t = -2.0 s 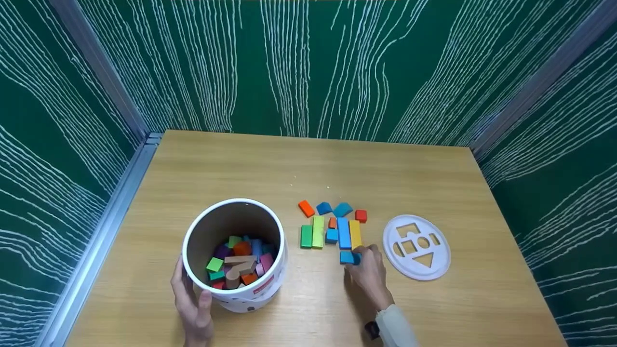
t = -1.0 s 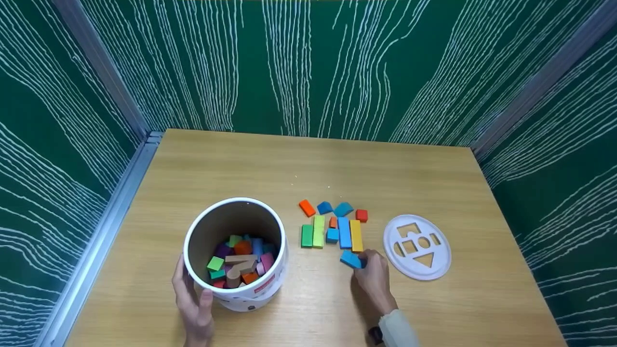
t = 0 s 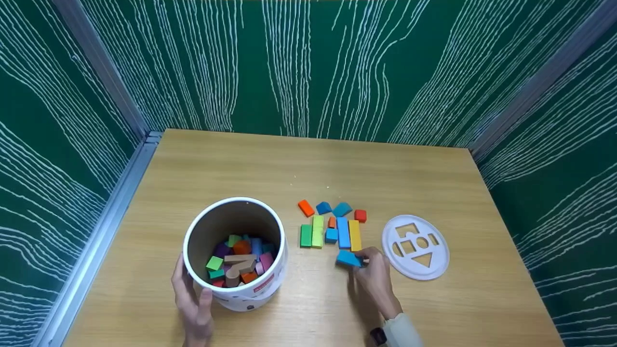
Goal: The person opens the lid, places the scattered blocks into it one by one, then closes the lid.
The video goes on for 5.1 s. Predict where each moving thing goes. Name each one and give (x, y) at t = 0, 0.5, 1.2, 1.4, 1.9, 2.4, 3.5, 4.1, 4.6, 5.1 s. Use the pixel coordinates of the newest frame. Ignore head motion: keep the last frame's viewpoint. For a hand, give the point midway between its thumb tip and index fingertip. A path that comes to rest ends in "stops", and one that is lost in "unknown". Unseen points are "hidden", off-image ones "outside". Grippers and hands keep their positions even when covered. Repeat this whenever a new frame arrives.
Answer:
blue rectangular block: (349, 259) (348, 258) (346, 254) (344, 252) (340, 244) (337, 238) (324, 230) (313, 227) (299, 225) (283, 230)
right hand: (369, 259) (368, 259) (365, 255) (363, 253) (358, 245) (355, 240) (343, 233) (332, 229) (317, 227) (300, 230)

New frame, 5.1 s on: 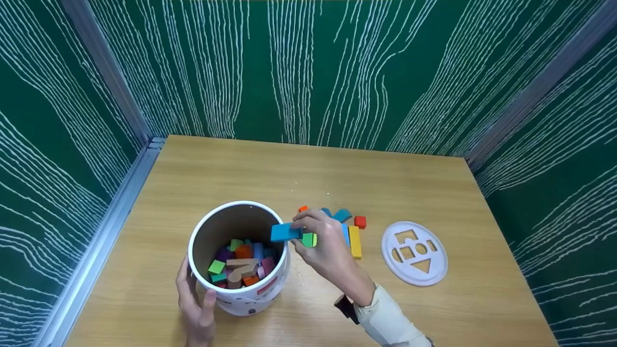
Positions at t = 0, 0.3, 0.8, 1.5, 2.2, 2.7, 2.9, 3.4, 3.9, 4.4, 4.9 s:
blue rectangular block: (286, 232) (280, 234) (270, 240) (263, 251) stops
right hand: (304, 232) (296, 233) (283, 239) (271, 250) (271, 251) (283, 243) (290, 239) (309, 232) (313, 237) (315, 241) (315, 244)

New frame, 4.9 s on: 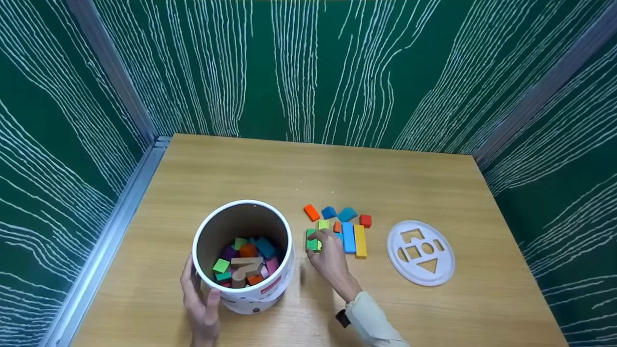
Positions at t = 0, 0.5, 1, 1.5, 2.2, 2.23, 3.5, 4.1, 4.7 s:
right hand: (320, 244) (319, 247) (315, 251) (315, 258) (316, 257) (316, 257) (324, 252) (328, 247) (329, 241)

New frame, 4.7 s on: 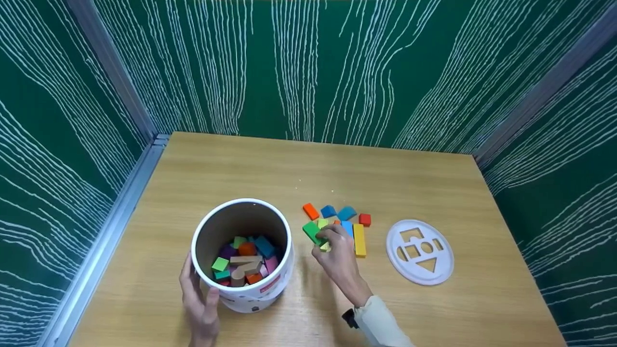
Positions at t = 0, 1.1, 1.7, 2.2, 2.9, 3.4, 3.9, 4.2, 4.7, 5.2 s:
green rectangular block: (314, 233) (302, 223) (284, 227) (272, 239) (265, 249) hidden hidden hidden hidden hidden
right hand: (328, 240) (317, 233) (300, 237) (284, 241) (271, 251) (273, 249) (293, 233) (308, 225) (322, 229) (324, 237)

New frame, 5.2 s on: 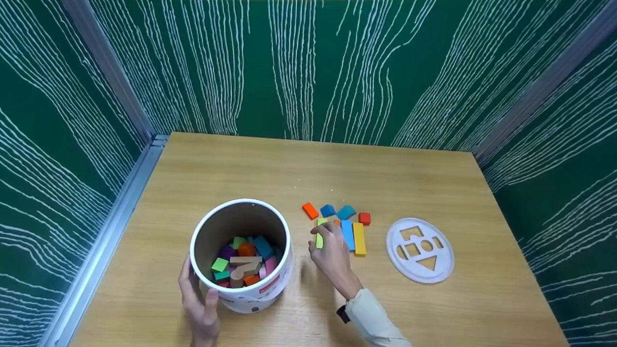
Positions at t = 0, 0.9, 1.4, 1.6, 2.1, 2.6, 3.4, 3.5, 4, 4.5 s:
right hand: (323, 237) (323, 253) (325, 253) (326, 254) (328, 255) (330, 250) (334, 240) (335, 239) (333, 230) (331, 218)

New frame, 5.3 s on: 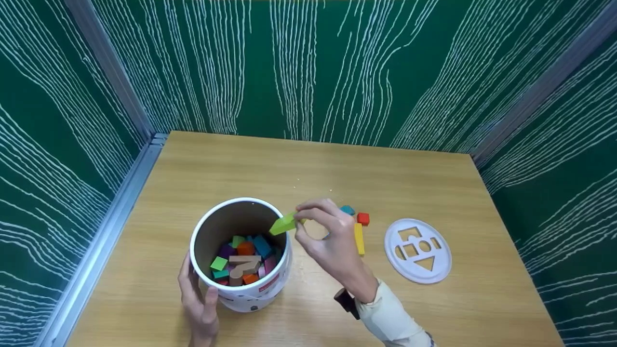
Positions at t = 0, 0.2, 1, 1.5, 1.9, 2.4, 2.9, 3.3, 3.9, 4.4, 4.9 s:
long lime green block: (284, 224) (275, 231) (265, 268) stops
right hand: (308, 219) (294, 226) (271, 242) (276, 239) (297, 224) (322, 221) (332, 224) (337, 229) (341, 233) (341, 237) (343, 241)

